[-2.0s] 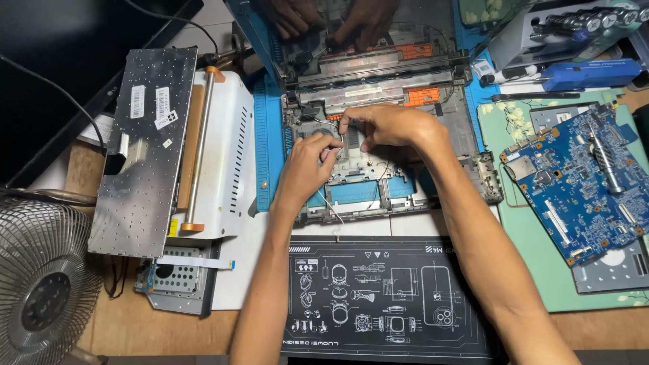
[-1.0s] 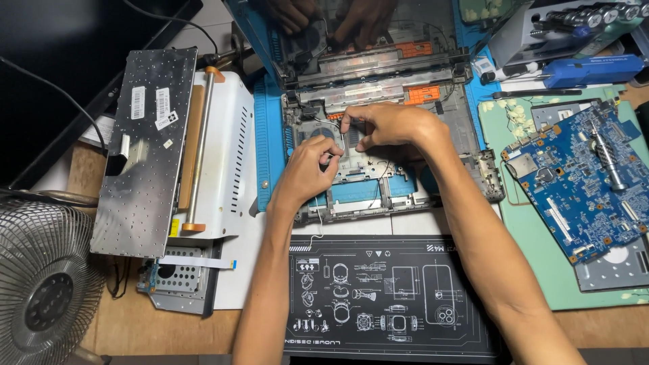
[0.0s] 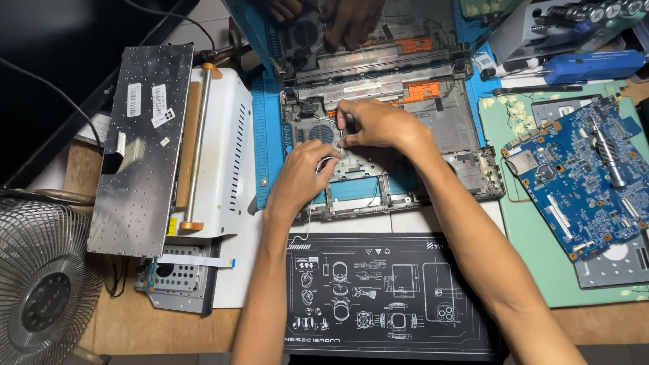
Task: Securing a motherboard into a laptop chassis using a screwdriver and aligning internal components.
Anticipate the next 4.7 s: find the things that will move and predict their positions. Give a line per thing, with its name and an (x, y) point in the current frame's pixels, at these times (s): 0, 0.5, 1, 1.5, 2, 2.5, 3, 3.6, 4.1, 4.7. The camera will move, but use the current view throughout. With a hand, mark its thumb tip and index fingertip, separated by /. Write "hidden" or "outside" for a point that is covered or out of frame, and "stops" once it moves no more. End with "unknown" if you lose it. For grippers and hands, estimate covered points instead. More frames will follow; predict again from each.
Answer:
thin white antenna cable: (331, 157) (331, 156) (331, 157) (330, 160) (329, 161) (330, 161) (328, 163) (327, 161) (323, 161) (323, 174)
left hand: (336, 161)/(341, 161) (330, 159)/(333, 164) (332, 157)/(334, 163) (334, 163)/(335, 164) (332, 162)/(333, 166) (335, 162)/(333, 166) (337, 162)/(335, 166) (330, 162)/(328, 163) (323, 161)/(326, 162) (322, 159)/(322, 142)
right hand: (346, 148)/(347, 131) (346, 147)/(346, 131) (347, 146)/(348, 132) (347, 145)/(347, 131) (347, 145)/(347, 130) (347, 152)/(343, 124) (343, 156)/(339, 132) (344, 155)/(343, 134) (344, 154)/(342, 136) (320, 173)/(339, 174)

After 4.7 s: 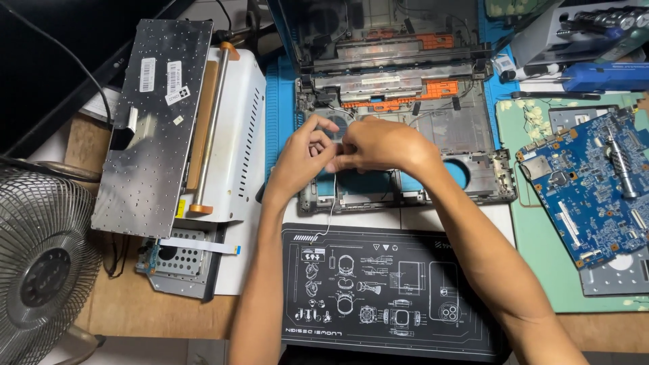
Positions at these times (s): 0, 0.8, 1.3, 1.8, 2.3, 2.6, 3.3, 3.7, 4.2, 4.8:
thin white antenna cable: (336, 165) (341, 148) (340, 149) (347, 150) (346, 154) (348, 154) (354, 150) (351, 154) (347, 154) (356, 166)
left hand: (335, 150)/(337, 132) (327, 150)/(344, 136) (339, 154)/(344, 147) (338, 152)/(340, 151) (336, 158)/(338, 160) (337, 158)/(340, 159) (339, 157)/(340, 160) (337, 161)/(338, 161) (334, 160)/(337, 159) (334, 159)/(340, 152)
right hand: (334, 164)/(352, 166) (361, 147)/(355, 133) (360, 156)/(350, 147) (365, 165)/(361, 153) (361, 161)/(361, 151) (362, 161)/(364, 152) (375, 157)/(371, 144) (366, 163)/(357, 149) (361, 162)/(360, 152) (369, 170)/(375, 172)

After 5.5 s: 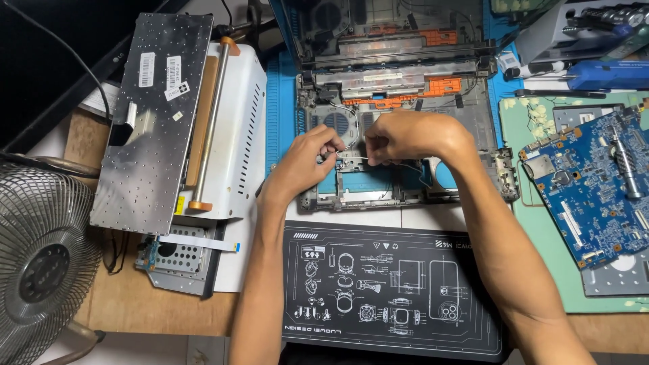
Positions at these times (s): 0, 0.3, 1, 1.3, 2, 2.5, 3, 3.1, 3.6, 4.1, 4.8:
thin white antenna cable: (355, 158) (361, 157) (346, 143) (343, 146) (342, 146) (340, 152) (349, 146) (349, 147) (346, 150) (345, 144) (347, 141)
left hand: (333, 157)/(339, 152) (336, 155)/(337, 159) (328, 166)/(335, 164) (353, 192)/(337, 161) (355, 214)/(340, 153) (356, 213)/(341, 130) (358, 207)/(356, 140) (358, 207)/(354, 141) (360, 204)/(348, 132) (360, 198)/(346, 129) (360, 199)/(347, 131)
right hand: (374, 162)/(375, 158) (383, 163)/(387, 160) (350, 146)/(349, 137) (346, 147)/(345, 142) (351, 141)/(348, 136) (349, 150)/(351, 149) (365, 145)/(359, 147) (365, 150)/(355, 149) (365, 228)/(359, 224) (347, 196)/(337, 180) (325, 235)/(323, 233)

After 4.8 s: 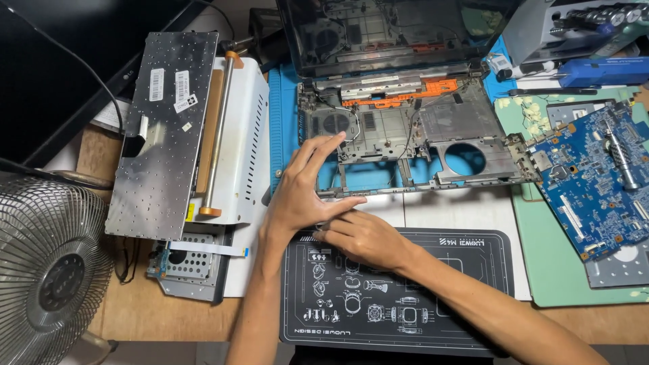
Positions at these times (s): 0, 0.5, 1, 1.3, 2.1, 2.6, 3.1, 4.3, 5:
open laptop chassis with screen: (398, 119) (397, 121) (397, 124) (395, 125) (393, 126) (393, 126) (395, 127) (376, 130) (374, 130)
thin white antenna cable: (347, 145) (344, 153) (345, 154) (343, 157) (343, 158) (342, 156) (333, 154) stops
left hand: (361, 200)/(346, 135) (360, 211)/(352, 140) (357, 216)/(352, 144) (358, 220)/(342, 158) (359, 217)/(343, 161) (359, 216)/(340, 161) (357, 217)/(344, 161) (328, 222)/(323, 151) (418, 150)/(417, 122)
right hand: (329, 238)/(327, 235) (323, 253)/(326, 253) (312, 279)/(322, 262) (344, 200)/(350, 183) (340, 190)/(352, 157) (334, 176)/(346, 155) (426, 116)/(430, 98) (504, 48)/(514, 44) (495, 80)/(502, 51)

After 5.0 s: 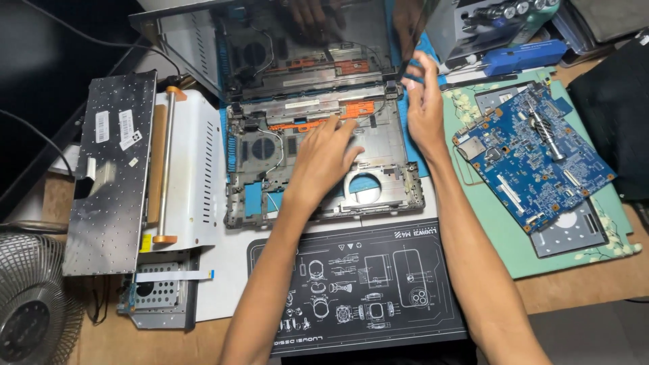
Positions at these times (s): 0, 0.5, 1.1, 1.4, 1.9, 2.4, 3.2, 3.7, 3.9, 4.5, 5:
thin black antenna cable: (363, 122) (329, 141) (333, 152) (336, 147) (335, 146) (385, 103) (383, 108) (380, 111) (377, 110) (359, 116) (370, 116)
left hand: (360, 151)/(355, 126) (379, 103)/(382, 104) (373, 94)/(378, 97) (380, 108)/(380, 112) (380, 108)/(386, 107) (379, 111)/(382, 104) (380, 117)/(379, 117) (374, 116)/(376, 117) (370, 113)/(371, 115) (354, 123)/(353, 125) (374, 136)/(375, 142)
right hand: (414, 79)/(415, 53) (409, 82)/(416, 52) (409, 80)/(416, 51) (408, 81)/(417, 51) (425, 90)/(406, 87) (413, 102)/(387, 101) (412, 104)/(389, 108) (411, 105)/(389, 110) (410, 106)/(387, 111) (394, 103)/(375, 113) (397, 103)/(377, 113)

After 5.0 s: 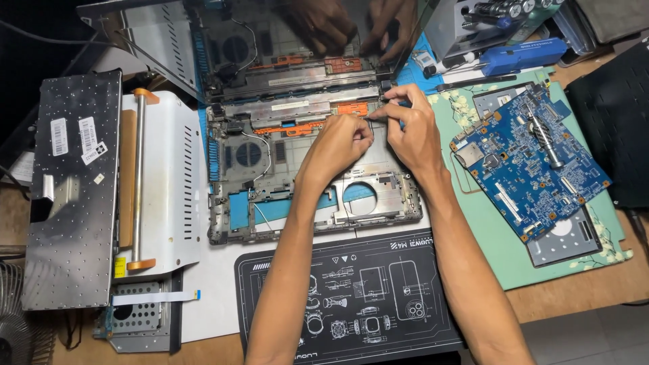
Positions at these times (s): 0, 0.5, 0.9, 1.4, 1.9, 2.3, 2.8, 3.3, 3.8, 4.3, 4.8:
thin black antenna cable: (364, 122) (351, 127) (331, 125) (326, 132) (319, 141) (317, 134) (318, 131) (317, 134) (319, 133) (319, 133) (316, 139)
left hand: (368, 142)/(369, 148) (341, 133)/(344, 139) (319, 129)/(322, 130) (311, 139)/(317, 135) (309, 149)/(320, 149) (304, 146)/(318, 145) (302, 133)/(313, 133) (299, 146)/(311, 142) (308, 136)/(312, 140) (312, 142)/(315, 146) (296, 156)/(302, 156)
right hand: (392, 107)/(372, 118) (393, 107)/(371, 118) (379, 115)/(363, 126) (375, 121)/(361, 128) (354, 142)/(329, 148) (353, 134)/(328, 141) (348, 146)/(331, 143) (350, 146)/(333, 138) stops

